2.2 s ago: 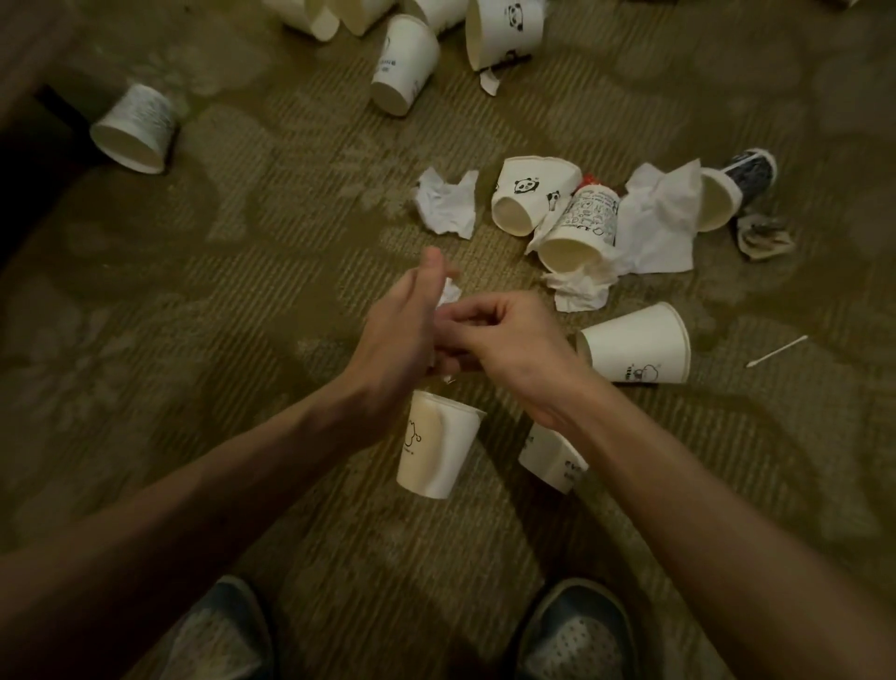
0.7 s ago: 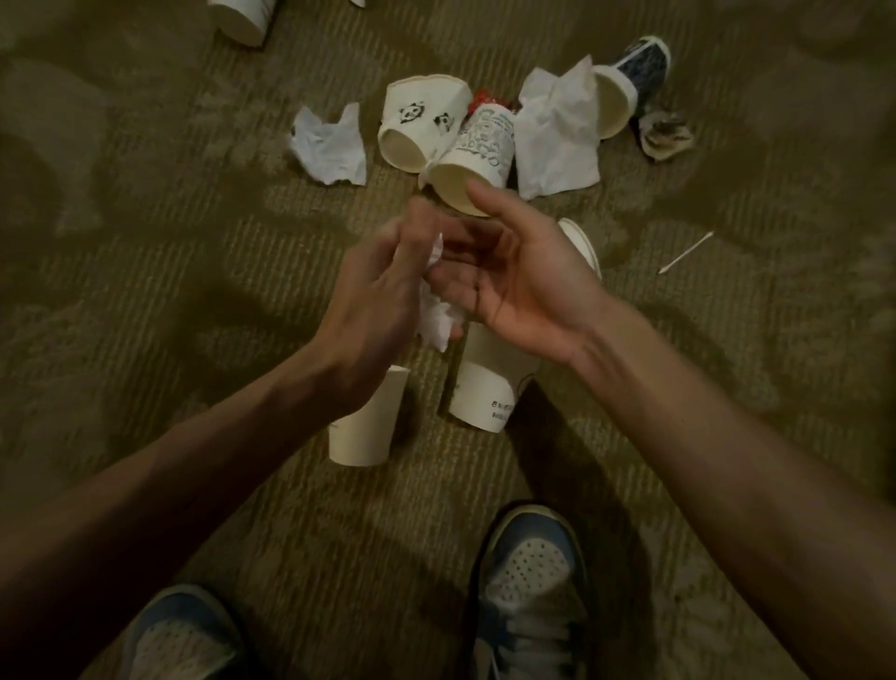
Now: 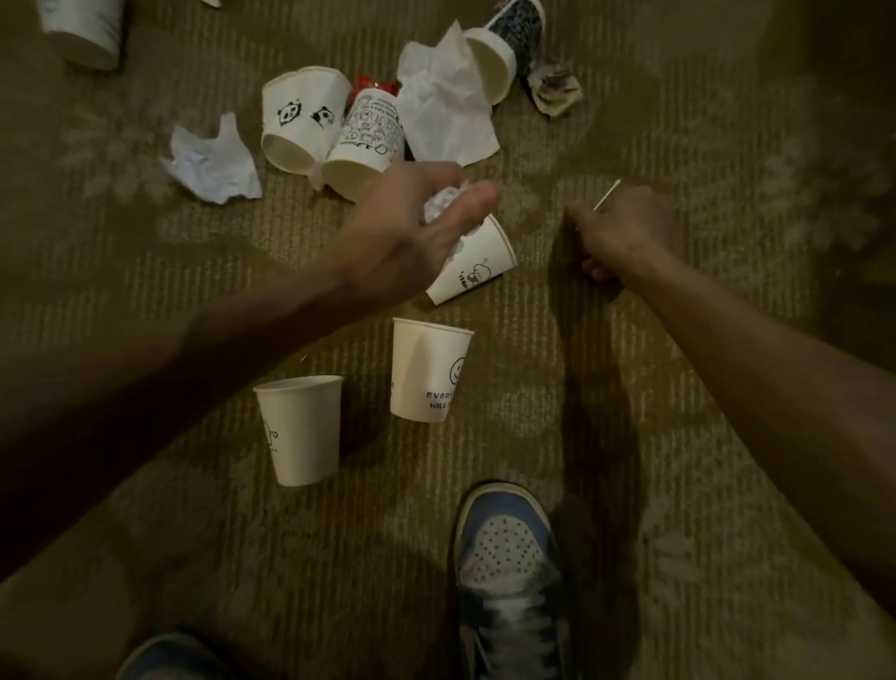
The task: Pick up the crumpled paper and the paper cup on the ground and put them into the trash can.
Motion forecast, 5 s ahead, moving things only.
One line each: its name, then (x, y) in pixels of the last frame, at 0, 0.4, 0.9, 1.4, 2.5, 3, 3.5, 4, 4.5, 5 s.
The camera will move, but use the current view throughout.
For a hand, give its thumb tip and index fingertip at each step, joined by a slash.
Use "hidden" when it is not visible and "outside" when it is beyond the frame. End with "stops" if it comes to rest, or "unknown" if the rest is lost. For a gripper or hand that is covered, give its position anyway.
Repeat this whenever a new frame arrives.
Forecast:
wad of white tissues: (445, 208) (413, 208) (379, 190) (361, 217) (298, 265) (148, 287) (157, 303) (164, 306) (216, 265) (308, 210)
cotton swab: (601, 202) (562, 176) (411, 228) hidden (233, 191) (54, 263) (79, 285) (102, 261) (132, 231) (261, 156)
large white tissue: (445, 101) (445, 101) (445, 101) (439, 95) (311, 214) hidden hidden hidden hidden hidden
crumpled white paper: (214, 164) (214, 164) (214, 164) (214, 164) (214, 164) (214, 164) (214, 198) (150, 245) (219, 218) hidden
left hand: (492, 180)/(470, 228) (445, 165)/(454, 213) (409, 142)/(416, 187) (358, 158)/(376, 179) (269, 192)/(303, 174) (121, 244)/(162, 270) (134, 264)/(160, 283) (102, 241)/(170, 253) (217, 222)/(228, 242) (319, 165)/(324, 163)
right hand: (574, 199)/(583, 246) (557, 191)/(550, 210) (411, 219)/(409, 247) (427, 168)/(427, 99) (310, 241)/(307, 242) (144, 286)/(165, 254) (216, 215)/(228, 210) (148, 262)/(130, 260) (268, 146)/(271, 170) (415, 117)/(409, 91)

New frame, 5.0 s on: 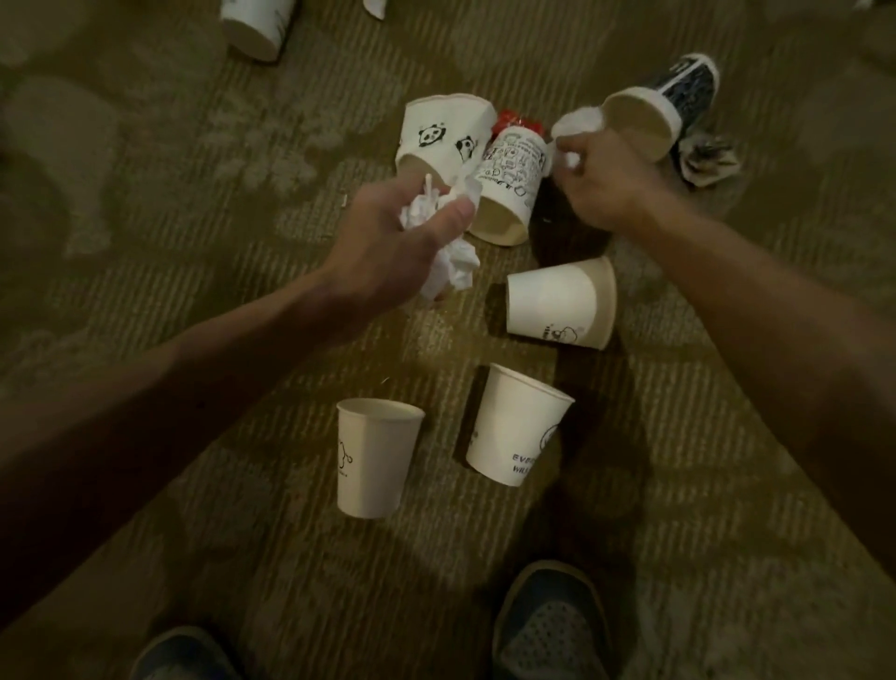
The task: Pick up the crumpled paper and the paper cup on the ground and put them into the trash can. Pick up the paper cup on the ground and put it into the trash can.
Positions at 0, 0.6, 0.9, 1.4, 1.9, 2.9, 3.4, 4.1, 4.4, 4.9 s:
wad of white tissues: (441, 243) (437, 243) (457, 258) (398, 322) (294, 441) (410, 371) hidden hidden outside hidden
small folded white tissue: (575, 130) (564, 170) (551, 207) hidden hidden hidden hidden hidden hidden hidden
white cup with line drawing: (375, 456) (375, 456) (375, 456) (375, 456) (372, 459) (542, 409) hidden hidden outside hidden
left hand: (466, 202)/(470, 200) (460, 201)/(463, 215) (485, 212)/(484, 213) (448, 276)/(457, 285) (348, 451)/(327, 363) (523, 470)/(529, 306) unknown
right hand: (554, 161)/(551, 133) (558, 179)/(562, 178) (568, 194)/(575, 195) (435, 319)/(411, 290) (372, 435)/(398, 379) (573, 476)/(668, 379) unknown

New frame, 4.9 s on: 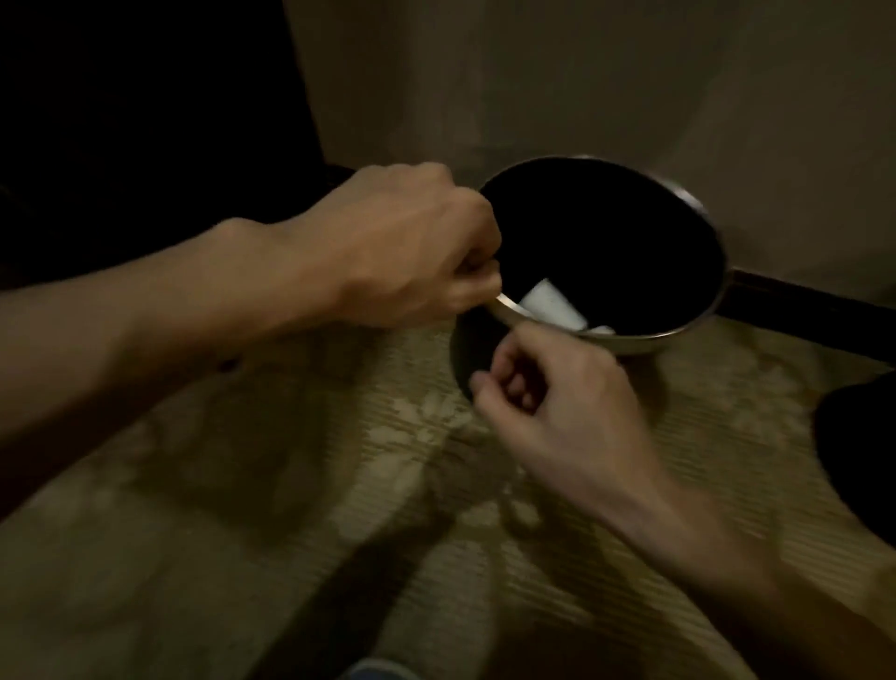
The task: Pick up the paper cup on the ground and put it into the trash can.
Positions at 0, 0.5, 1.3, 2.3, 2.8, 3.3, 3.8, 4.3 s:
left hand: (509, 259)/(450, 275) outside outside outside outside outside outside outside
right hand: (473, 375)/(497, 383) outside outside outside outside outside outside outside

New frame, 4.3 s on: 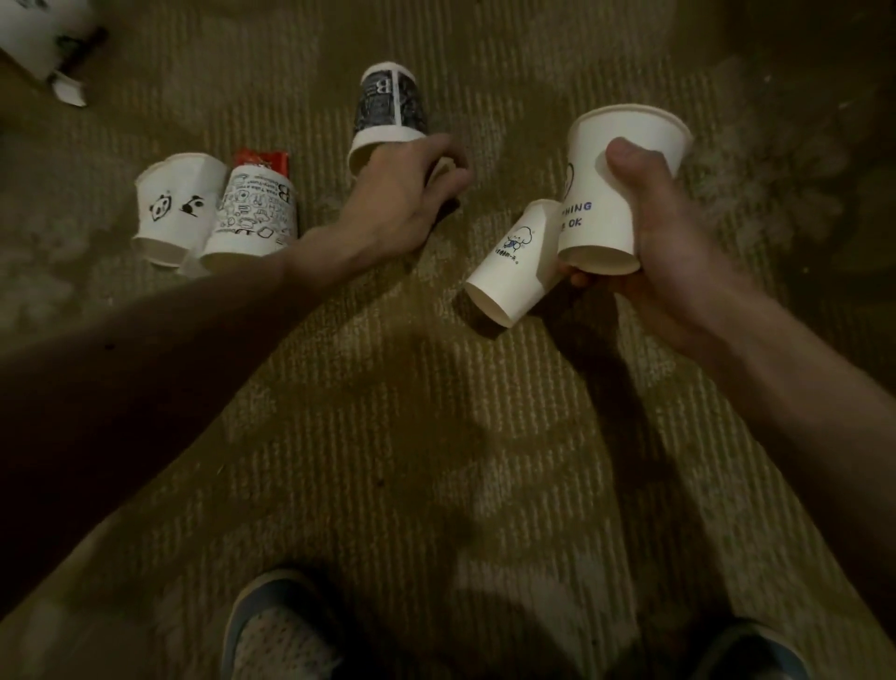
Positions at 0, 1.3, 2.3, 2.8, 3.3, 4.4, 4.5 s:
black printed paper cup: (388, 115) hidden hidden hidden hidden (398, 130) (398, 130)

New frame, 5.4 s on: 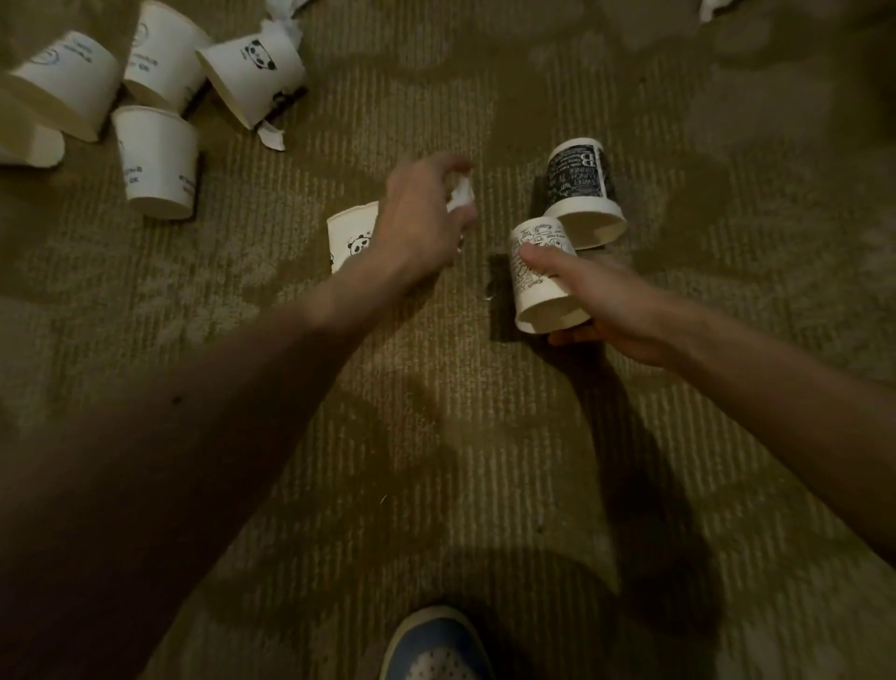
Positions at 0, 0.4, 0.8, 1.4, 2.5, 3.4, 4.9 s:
white doodle-covered paper cup: (547, 275) (548, 282) (539, 286) (420, 255) (548, 320) hidden hidden
squashed panda paper cup: (356, 238) (356, 238) (356, 238) (356, 238) (472, 316) hidden hidden
thin white tissue scrap: (461, 193) (467, 236) (448, 322) hidden hidden hidden hidden
left hand: (471, 203)/(464, 156) (468, 236)/(453, 214) (456, 303)/(454, 301) (278, 199)/(310, 241) (490, 285)/(475, 277) unknown
right hand: (517, 252)/(516, 265) (517, 258)/(520, 277) (510, 262)/(522, 276) (414, 221)/(402, 249) (517, 271)/(496, 317) unknown

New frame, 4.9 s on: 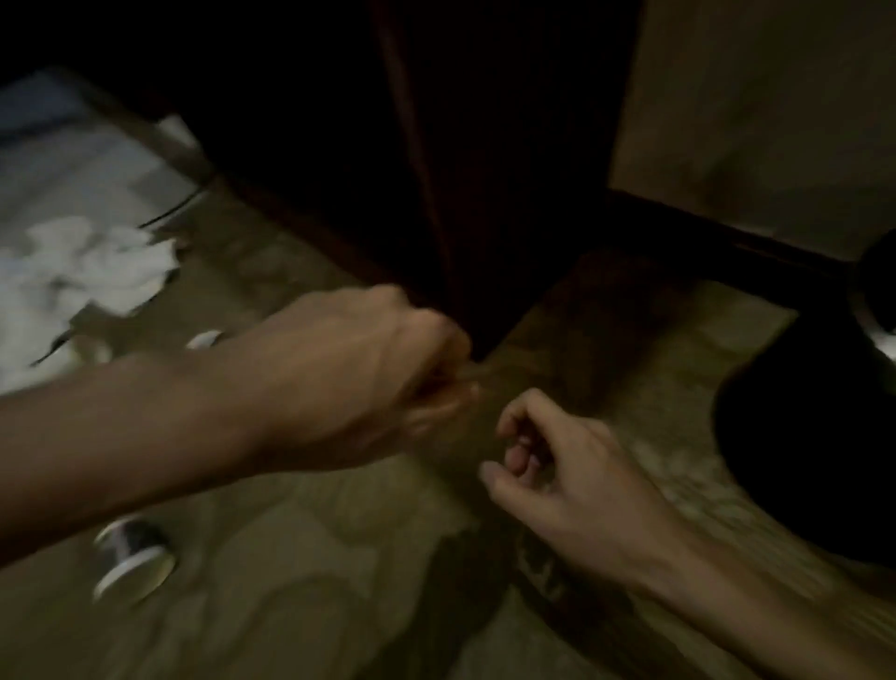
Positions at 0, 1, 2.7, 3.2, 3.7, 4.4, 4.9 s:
black printed paper cup: (133, 559) (125, 559) (97, 482) (34, 575) outside outside outside
twisted white tissue: (204, 339) (204, 339) (200, 349) (15, 531) outside outside outside
left hand: (497, 391)/(420, 391) (52, 617)/(86, 617) (51, 453)/(68, 470) outside outside outside outside
right hand: (474, 472)/(496, 447) (79, 584)/(120, 529) (177, 365)/(192, 353) outside outside outside outside

